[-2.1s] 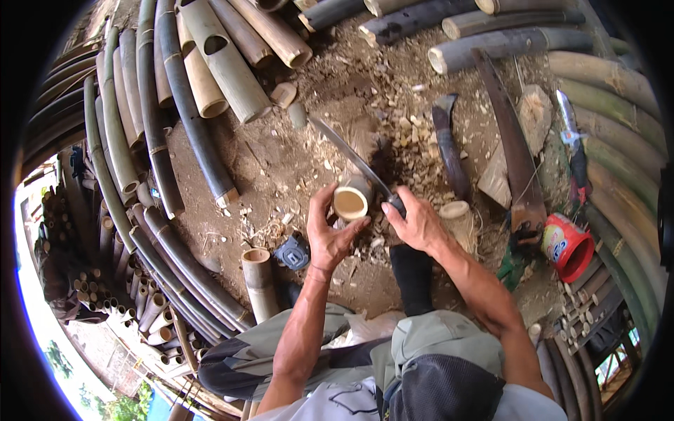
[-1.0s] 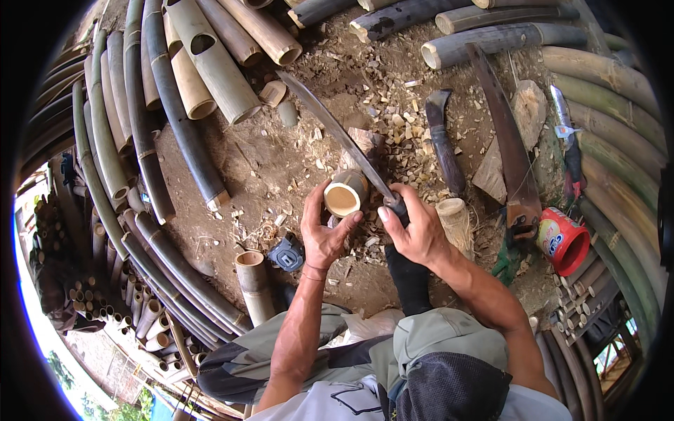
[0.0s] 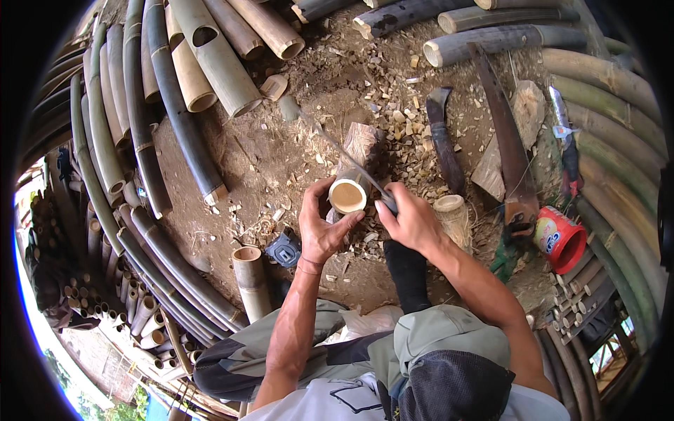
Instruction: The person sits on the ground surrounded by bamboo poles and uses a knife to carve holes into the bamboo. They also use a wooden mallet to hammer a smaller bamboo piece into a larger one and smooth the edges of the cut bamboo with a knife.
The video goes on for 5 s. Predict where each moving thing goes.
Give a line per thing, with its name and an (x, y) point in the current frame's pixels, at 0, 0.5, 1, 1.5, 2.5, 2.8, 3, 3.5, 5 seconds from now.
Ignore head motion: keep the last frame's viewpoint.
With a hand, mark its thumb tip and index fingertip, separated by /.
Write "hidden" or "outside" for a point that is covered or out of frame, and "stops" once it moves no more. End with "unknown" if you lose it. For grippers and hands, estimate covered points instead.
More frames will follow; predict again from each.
long steel machete: (351, 159) (354, 152) (358, 164) (357, 147) (357, 147) (362, 157) (374, 117) (356, 156) (351, 147)
left hand: (361, 214)/(330, 181) (356, 210)/(325, 173) (363, 207)/(331, 175) (358, 209)/(330, 175) (358, 208)/(331, 170) (360, 207)/(326, 170) (361, 205)/(330, 175) (358, 207)/(328, 174) (362, 199)/(329, 181)

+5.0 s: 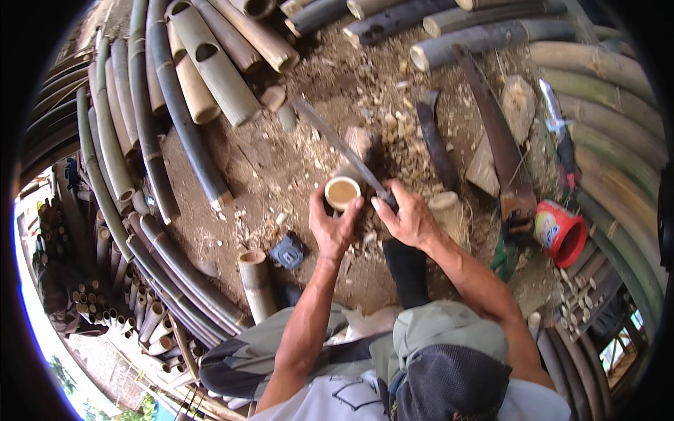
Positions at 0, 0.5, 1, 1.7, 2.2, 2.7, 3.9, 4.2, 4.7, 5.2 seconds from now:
long steel machete: (347, 151) (357, 128) (355, 155) (357, 150) (356, 150) (350, 155) (361, 140) (382, 118) (359, 156) (359, 145)
left hand: (359, 199)/(328, 184) (360, 201)/(329, 184) (365, 206)/(330, 169) (363, 197)/(332, 177) (360, 199)/(326, 172) (363, 203)/(333, 175) (359, 203)/(322, 163) (362, 200)/(333, 170) (365, 201)/(334, 179) (361, 206)/(327, 167)

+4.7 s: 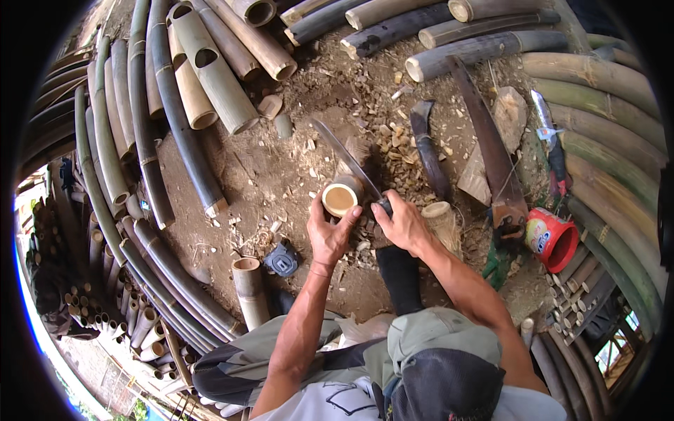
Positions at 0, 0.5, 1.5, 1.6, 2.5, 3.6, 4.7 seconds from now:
long steel machete: (353, 164) (353, 154) (374, 144) (361, 173) (349, 141) (363, 159) (358, 163)
left hand: (358, 208)/(328, 186) (355, 213)/(321, 175) (358, 208)/(328, 189) (358, 207)/(329, 189) (359, 206)/(328, 177) (354, 208)/(319, 168) (359, 206)/(328, 181)

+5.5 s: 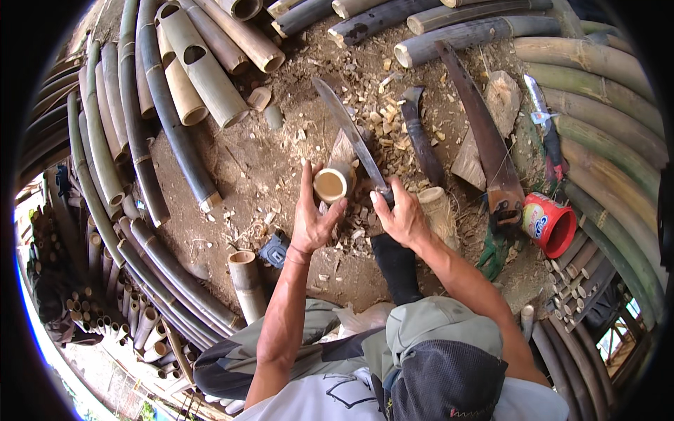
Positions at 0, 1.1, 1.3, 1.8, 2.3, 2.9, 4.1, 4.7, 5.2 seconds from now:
long steel machete: (357, 141) (357, 154) (371, 104) (352, 165) (359, 142) (360, 168) (405, 118) (357, 154) (362, 165)
left hand: (349, 201)/(313, 166) (349, 202)/(311, 163) (351, 195)/(323, 167) (353, 195)/(324, 168) (353, 197)/(325, 163) (357, 200)/(326, 172) stops
right hand: (372, 197)/(383, 190) (374, 201)/(383, 190) (373, 204)/(381, 183) (373, 198)/(382, 188) (377, 201)/(386, 194) (375, 203)/(386, 192) (382, 209)/(388, 195) (378, 206)/(387, 198) (375, 205)/(385, 197)

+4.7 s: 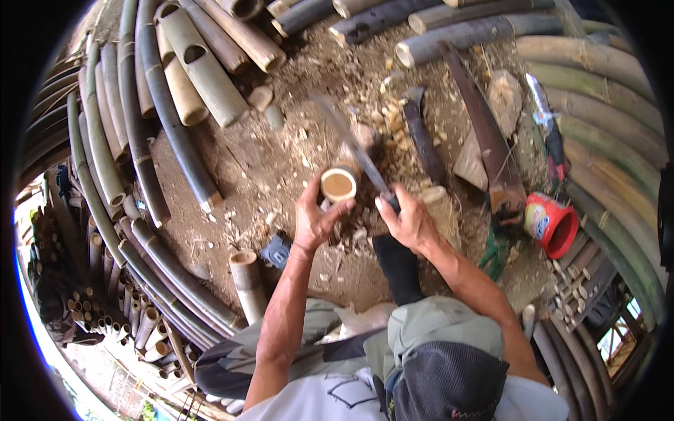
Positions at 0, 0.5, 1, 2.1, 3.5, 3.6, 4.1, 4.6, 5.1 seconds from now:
long steel machete: (358, 152) (363, 162) (359, 138) (381, 128) (356, 163) stops
short dark bamboo piece: (341, 180) (342, 180) (344, 183) (346, 184) (315, 245) (302, 259) (283, 317) (294, 331) (291, 344)
long pale bamboo tube: (249, 287) (249, 287) (249, 287) (249, 287) (257, 314) (259, 339) (253, 371) (254, 380) (253, 381)
left hand: (353, 201)/(327, 168) (353, 204)/(327, 168) (360, 203)/(329, 173) (354, 208)/(330, 167) (273, 289)/(243, 266) (285, 320)/(256, 278) (284, 347)/(283, 296) (289, 357)/(299, 304) (284, 364)/(302, 311)
right hand: (379, 204)/(388, 196) (376, 203)/(386, 195) (381, 212)/(389, 194) (388, 201)/(394, 190) (325, 242)/(308, 212) (311, 269)/(294, 226) (308, 330)/(266, 303) (324, 334)/(277, 336) (323, 339)/(279, 355)

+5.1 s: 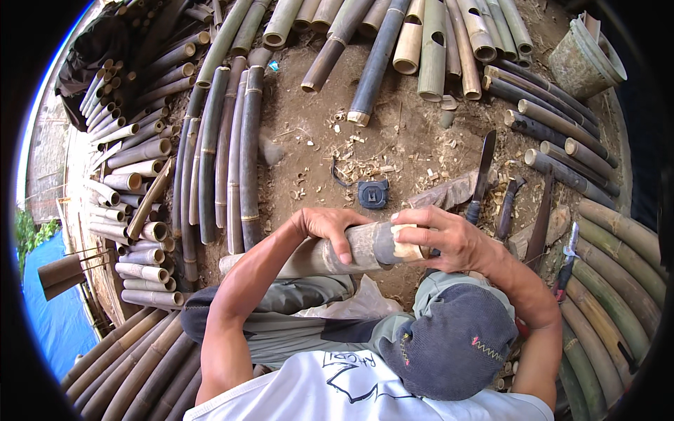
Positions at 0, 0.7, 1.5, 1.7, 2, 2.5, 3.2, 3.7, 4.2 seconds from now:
short dark bamboo piece: (400, 242) (410, 233) (419, 192) (428, 193) (429, 199) (430, 210) (432, 200) (429, 200) (426, 204)
long pale bamboo tube: (311, 257) (318, 254) (369, 239) (374, 244) (381, 247) (383, 248) (388, 241) stops
thick pale wooden mallet: hidden hidden (487, 269) (521, 250) (495, 211) (483, 207) (513, 204) (512, 204) (496, 212)
left hand: (345, 267)/(384, 240) (370, 265)/(387, 225) (408, 228)/(413, 173) (416, 226)/(419, 175) (419, 230)/(418, 180) (425, 235)/(425, 187) (427, 230)/(424, 178) (428, 228)/(424, 180) (425, 229)/(423, 186)
right hand: (416, 260)/(399, 237) (401, 257)/(403, 216) (456, 295)/(490, 286) (488, 286)/(527, 264) (482, 269)/(516, 218) (480, 266)/(505, 210) (484, 266)/(521, 216) (491, 263)/(531, 216) (483, 273)/(515, 221)

